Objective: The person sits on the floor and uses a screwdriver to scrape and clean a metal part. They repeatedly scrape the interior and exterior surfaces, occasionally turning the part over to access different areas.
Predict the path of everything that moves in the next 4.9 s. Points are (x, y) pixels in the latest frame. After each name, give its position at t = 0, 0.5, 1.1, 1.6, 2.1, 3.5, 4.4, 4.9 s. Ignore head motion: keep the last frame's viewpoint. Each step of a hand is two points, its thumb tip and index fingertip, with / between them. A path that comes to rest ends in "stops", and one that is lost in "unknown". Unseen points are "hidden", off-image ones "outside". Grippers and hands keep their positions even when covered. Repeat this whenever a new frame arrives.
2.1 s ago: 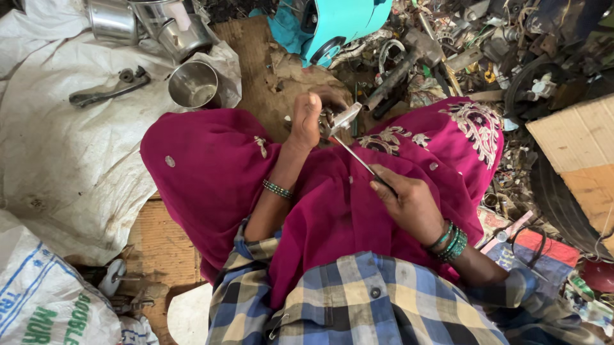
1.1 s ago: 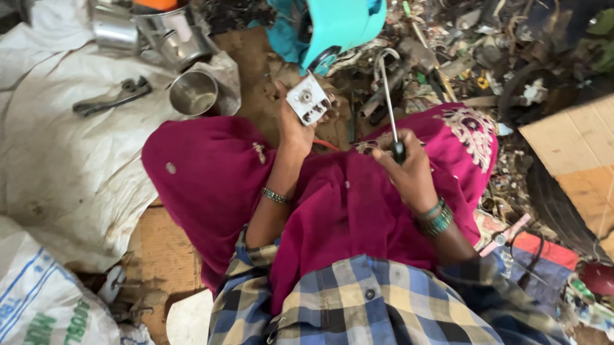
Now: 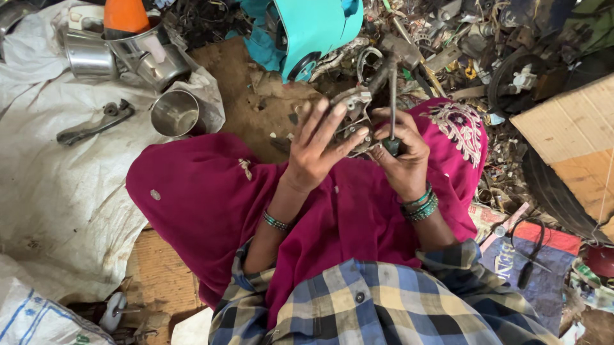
screwdriver with dark green handle: (392, 136) (398, 136) (398, 84) (414, 76) (417, 79) (410, 81) (370, 62) (404, 62)
U-shaped metal motor bracket: (352, 119) (361, 120) (374, 80) (396, 79) (397, 88) (398, 89) hidden hidden
short metal bar tool with dark end: hidden hidden (294, 139) (295, 141) (295, 142) (312, 105) (315, 106) (318, 114)
left hand: (352, 137)/(366, 130) (354, 129)/(339, 96) (275, 94)/(279, 97) (302, 118)/(296, 116) (285, 134)/(287, 134) (312, 113)/(306, 100) (313, 113)/(310, 100) (323, 117)/(322, 105)
right hand: (368, 145)/(378, 135) (375, 143)/(385, 135) (382, 92)/(395, 80) (399, 81)/(410, 80) (400, 84)/(407, 79) (395, 88)/(401, 84) (358, 76)/(382, 61) (383, 69)/(393, 63)

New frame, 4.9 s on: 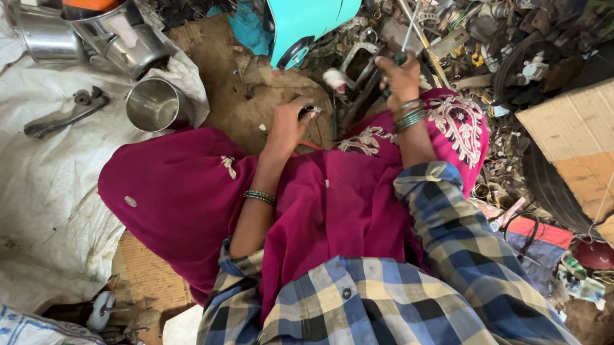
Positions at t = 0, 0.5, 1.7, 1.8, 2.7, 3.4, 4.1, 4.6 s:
screwdriver with dark green handle: (402, 52) (402, 70) (411, 93) (406, 94) (400, 112) (378, 168) (350, 160) (334, 163)
round metal motor frame with ring rim: (360, 67) (362, 90) (362, 109) (357, 109) (301, 99) (295, 112) (304, 116) (267, 105)
short metal bar tool with dark end: (308, 111) hidden hidden hidden (322, 140) stops
left hand: (313, 115)/(312, 102) (339, 125)/(319, 76) (362, 153)/(341, 79) (363, 146)/(337, 76) (279, 98)/(294, 83) (261, 92)/(271, 80) (274, 93)/(290, 93) (240, 96)/(268, 79)
right hand: (379, 60)/(390, 53) (399, 75)/(391, 80) (410, 102)/(397, 86) (404, 100)/(392, 83) (386, 136)/(399, 89) (388, 186)/(390, 165) (358, 177)/(361, 156) (352, 175)/(341, 158)

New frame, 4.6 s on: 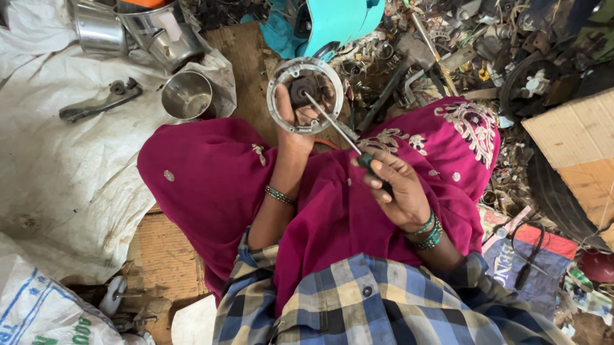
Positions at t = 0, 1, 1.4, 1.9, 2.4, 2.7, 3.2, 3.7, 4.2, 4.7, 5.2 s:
screwdriver with dark green handle: (361, 154) (371, 150) (375, 146) (398, 133) (418, 117) (398, 108) (405, 102) (429, 157) (414, 145) (409, 132) (428, 141)
round metal motor frame with ring rim: (305, 95) (329, 107) (326, 97) (322, 89) (350, 96) (372, 116) (374, 112) (345, 96) (346, 96) (337, 88) (333, 86)
left hand: (278, 88)/(303, 75) (288, 89)/(320, 82) (285, 83)/(311, 76) (288, 82)/(305, 72) (365, 127)/(335, 70) (384, 145)/(368, 83) (375, 131)/(360, 88) (356, 118)/(326, 86) (357, 116)/(326, 87) (350, 111)/(324, 84) (344, 107)/(319, 83)
right hand: (378, 165)/(368, 150) (381, 164)/(380, 145) (395, 153)/(378, 143) (401, 153)/(402, 131) (398, 131)/(419, 114) (396, 121)/(391, 115) (407, 117)/(401, 111) (416, 159)/(423, 147) (404, 151)/(404, 149) (411, 150)/(414, 137) (434, 158)/(453, 148)

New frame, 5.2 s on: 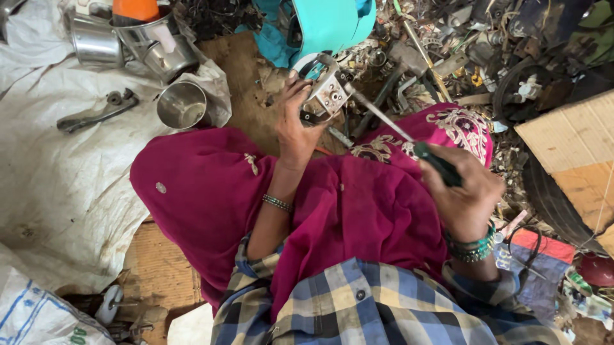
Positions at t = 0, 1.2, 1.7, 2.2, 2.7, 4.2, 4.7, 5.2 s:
screwdriver with dark green handle: (414, 144) (405, 138) (380, 144) (359, 137) (353, 139) (428, 73) (421, 79) (384, 98)
U-shaped metal motor bracket: (410, 94) (410, 94) (410, 94) (410, 94) (410, 94) (414, 95) (411, 93) (357, 90)
round metal motor frame with ring rim: (321, 91) (321, 91) (303, 93) (317, 97) (322, 100) (256, 102) (267, 113) (267, 113)
left hand: (333, 112)/(307, 89) (338, 112)/(300, 86) (276, 96)/(304, 84) (287, 97)/(316, 88) (287, 94)/(311, 86) (266, 112)/(275, 105) (314, 111)/(321, 110) (348, 104)/(354, 99)
right hand: (421, 161)/(438, 151) (407, 149)/(412, 131) (385, 159)/(393, 139) (364, 150)/(368, 130) (371, 150)/(364, 145) (407, 85)/(425, 76) (414, 88)/(429, 72) (368, 99)/(371, 85)

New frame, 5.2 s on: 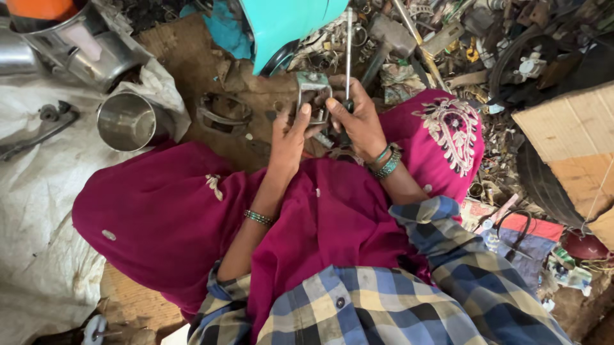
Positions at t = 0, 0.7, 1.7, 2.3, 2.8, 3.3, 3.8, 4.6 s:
screwdriver with dark green handle: (347, 99) (354, 112) (334, 195) (331, 202) stops
U-shaped metal motor bracket: (313, 98) (311, 135) (265, 158) (260, 170) (260, 170) (270, 173) (261, 166) (259, 170)
left hand: (305, 108)/(314, 99) (280, 111)/(310, 127) (232, 101)/(278, 111) (230, 107)/(274, 119) (240, 110)/(279, 121) (262, 117)/(290, 128) (231, 104)/(275, 119) (233, 107)/(275, 123)
right hand: (329, 101)/(331, 83) (353, 125)/(344, 110) (348, 208)/(338, 182) (341, 216)/(331, 191) (337, 217)/(333, 191) (341, 207)/(328, 188) (337, 221)/(326, 189) (341, 219)/(329, 192)

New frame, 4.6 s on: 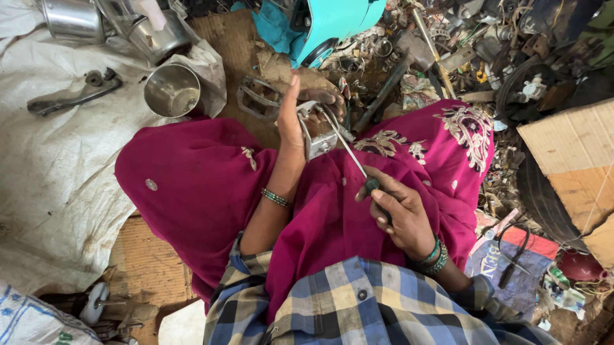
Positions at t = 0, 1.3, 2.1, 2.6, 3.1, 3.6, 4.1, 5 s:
U-shaped metal motor bracket: (319, 129) (321, 130) (327, 129) (318, 128) (325, 125) (326, 120) (331, 124) (326, 127)
left hand: (294, 79)/(328, 98) (311, 85)/(335, 105) (325, 89)/(338, 105) (289, 77)/(329, 94) (297, 82)/(333, 93) (301, 89)/(337, 96) (316, 90)/(344, 101) (306, 83)/(338, 102)
right hand: (378, 193)/(367, 169) (378, 189)/(367, 172) (372, 184)/(378, 165) (371, 191)/(365, 171) (372, 191)/(360, 175) (375, 193)/(362, 181) (374, 192)/(377, 171) (376, 188)/(364, 177)

